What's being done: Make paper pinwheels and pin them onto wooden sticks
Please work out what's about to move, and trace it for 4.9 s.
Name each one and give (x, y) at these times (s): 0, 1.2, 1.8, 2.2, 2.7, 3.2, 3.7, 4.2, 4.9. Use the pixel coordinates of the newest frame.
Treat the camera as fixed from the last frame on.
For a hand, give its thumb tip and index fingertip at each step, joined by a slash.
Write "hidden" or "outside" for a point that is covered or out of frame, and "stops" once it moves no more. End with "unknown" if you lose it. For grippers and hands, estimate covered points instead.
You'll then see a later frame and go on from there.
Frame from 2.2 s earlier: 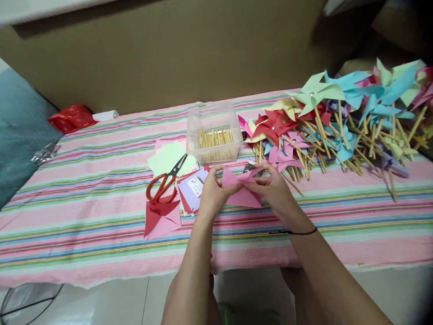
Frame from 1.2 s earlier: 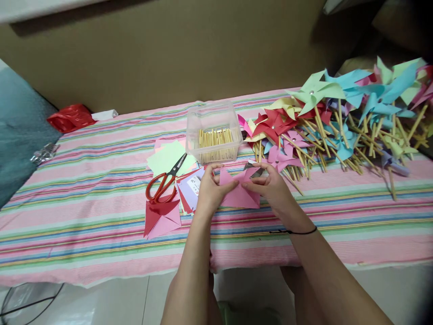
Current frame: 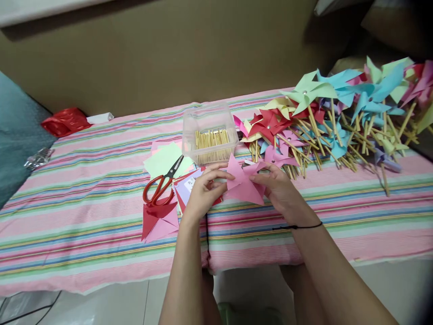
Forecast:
pink paper pinwheel: (244, 181) (239, 183) (239, 184) (236, 184) (239, 183) (228, 176) (222, 169) (231, 170) (236, 171)
left hand: (230, 185)/(234, 181) (243, 182)/(221, 175) (242, 183)/(218, 170) (238, 181)/(214, 166) (241, 180)/(224, 168) (228, 173)/(213, 166) (222, 167)/(205, 167) (234, 170)/(215, 170) (239, 170)/(219, 169)
right hand: (250, 175)/(256, 165) (242, 180)/(252, 164) (241, 181)/(251, 164) (241, 179)/(249, 163) (241, 181)/(251, 164) (246, 168)/(247, 165) (236, 175)/(230, 173) (238, 174)/(238, 176) (239, 172)/(241, 175)

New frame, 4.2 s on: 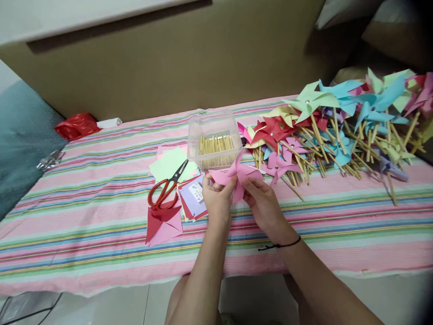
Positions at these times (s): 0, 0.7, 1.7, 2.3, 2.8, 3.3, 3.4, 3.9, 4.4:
pink paper pinwheel: (236, 175) (240, 176) (244, 176) (245, 177) (247, 183) (241, 191) (241, 191) (215, 178) (221, 181)
left hand: (238, 176)/(220, 175) (243, 176)/(223, 174) (247, 177)/(226, 174) (247, 177)/(227, 175) (244, 185)/(232, 173) (242, 190)/(226, 176) (242, 192)/(226, 176) (217, 177)/(196, 171) (225, 180)/(204, 172)
right hand: (243, 180)/(243, 182) (244, 178)/(245, 181) (246, 178)/(251, 187) (246, 178)/(249, 185) (247, 185)/(256, 193) (243, 193)/(243, 195) (241, 194)/(242, 196) (253, 187)/(252, 188) (247, 188)/(246, 191)

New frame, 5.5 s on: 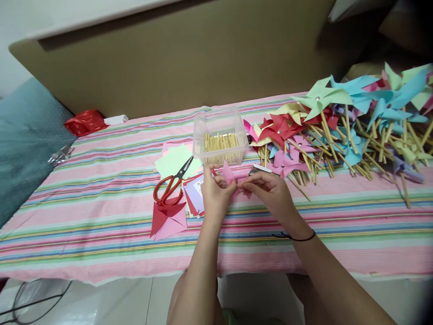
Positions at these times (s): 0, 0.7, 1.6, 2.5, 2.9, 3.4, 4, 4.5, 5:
pink paper pinwheel: (233, 180) (237, 181) (240, 180) (240, 180) (242, 180) (245, 182) stops
left hand: (237, 180)/(221, 170) (241, 181)/(222, 171) (243, 180)/(222, 168) (244, 181)/(225, 168) (245, 181)/(227, 168) (247, 183)/(228, 168) (246, 183)/(228, 169) (247, 181)/(228, 170) (253, 187)/(231, 169)
right hand: (244, 184)/(245, 184) (246, 180)/(246, 181) (245, 182)/(246, 182) (246, 182)/(246, 183) (245, 182)/(249, 183) (248, 181)/(264, 169) (247, 183)/(264, 167) (248, 182)/(263, 164) (248, 183)/(259, 169)

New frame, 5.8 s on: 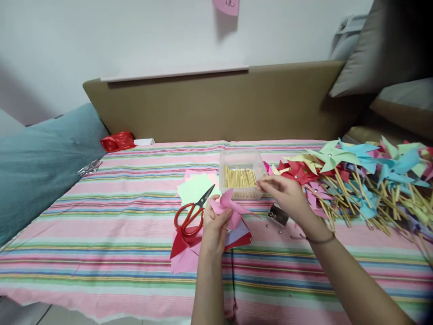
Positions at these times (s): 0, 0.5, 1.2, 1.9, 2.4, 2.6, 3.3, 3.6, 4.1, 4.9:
pink paper pinwheel: (229, 209) (219, 206) (217, 208) (239, 211) (257, 230) (259, 234) (257, 230) (257, 230) stops
wooden stick: hidden hidden hidden (266, 211) (274, 227) (274, 226) (272, 227) (273, 228) stops
left hand: (231, 208)/(219, 197) (221, 206)/(214, 197) (219, 207)/(213, 200) (245, 211)/(235, 198) (261, 218)/(242, 195) (264, 220)/(244, 193) (261, 218)/(241, 194) (259, 216)/(243, 199) (261, 220)/(243, 200) (262, 221)/(243, 201)
right hand: (259, 183)/(256, 184) (240, 179)/(243, 177) unknown

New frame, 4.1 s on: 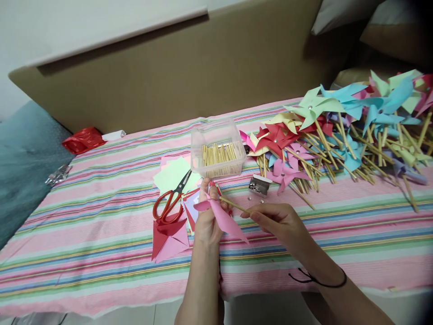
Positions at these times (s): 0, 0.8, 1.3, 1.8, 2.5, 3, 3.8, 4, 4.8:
pink paper pinwheel: (221, 215) (224, 215) (228, 217) (226, 208) (231, 221) (231, 223) (228, 223) (229, 219) (232, 181)
wooden stick: (239, 208) (242, 209) (245, 212) (245, 210) (246, 216) (246, 219) (245, 221) (245, 217) (249, 203)
left hand: (222, 201)/(207, 182) (223, 202)/(208, 183) (226, 203)/(211, 187) (231, 202)/(210, 184) (221, 206)/(212, 187) (223, 205)/(213, 188) (220, 207)/(211, 187) (225, 206)/(209, 185) (215, 182)/(209, 180)
right hand: (248, 212)/(239, 220) (246, 216)/(238, 217) (251, 218)/(241, 223) (252, 215)/(242, 216) (253, 220)/(249, 234) (254, 221)/(252, 237) (250, 224)/(249, 238) (251, 220)/(246, 231) (247, 209)/(248, 209)

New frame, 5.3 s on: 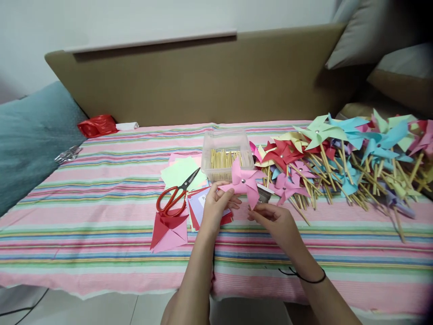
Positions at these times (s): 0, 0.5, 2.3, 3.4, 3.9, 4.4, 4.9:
pink paper pinwheel: (243, 181) (243, 181) (356, 128) stops
wooden stick: (251, 209) (250, 203) (350, 147) stops
small white printed box lid: hidden hidden (206, 201) hidden (186, 195) (204, 205) (205, 201)
lavender paper square: (211, 198) (211, 198) (211, 198) (208, 205) (202, 207) (241, 198) (253, 194)
left hand: (235, 188)/(230, 184) (243, 192)/(238, 190) (198, 179)/(194, 178) unknown
right hand: (249, 212)/(250, 214) (249, 210)/(248, 210) (394, 150)/(381, 157) (219, 207)/(220, 199) (222, 210)/(221, 211) (264, 198)/(261, 190) (263, 203)/(264, 200)

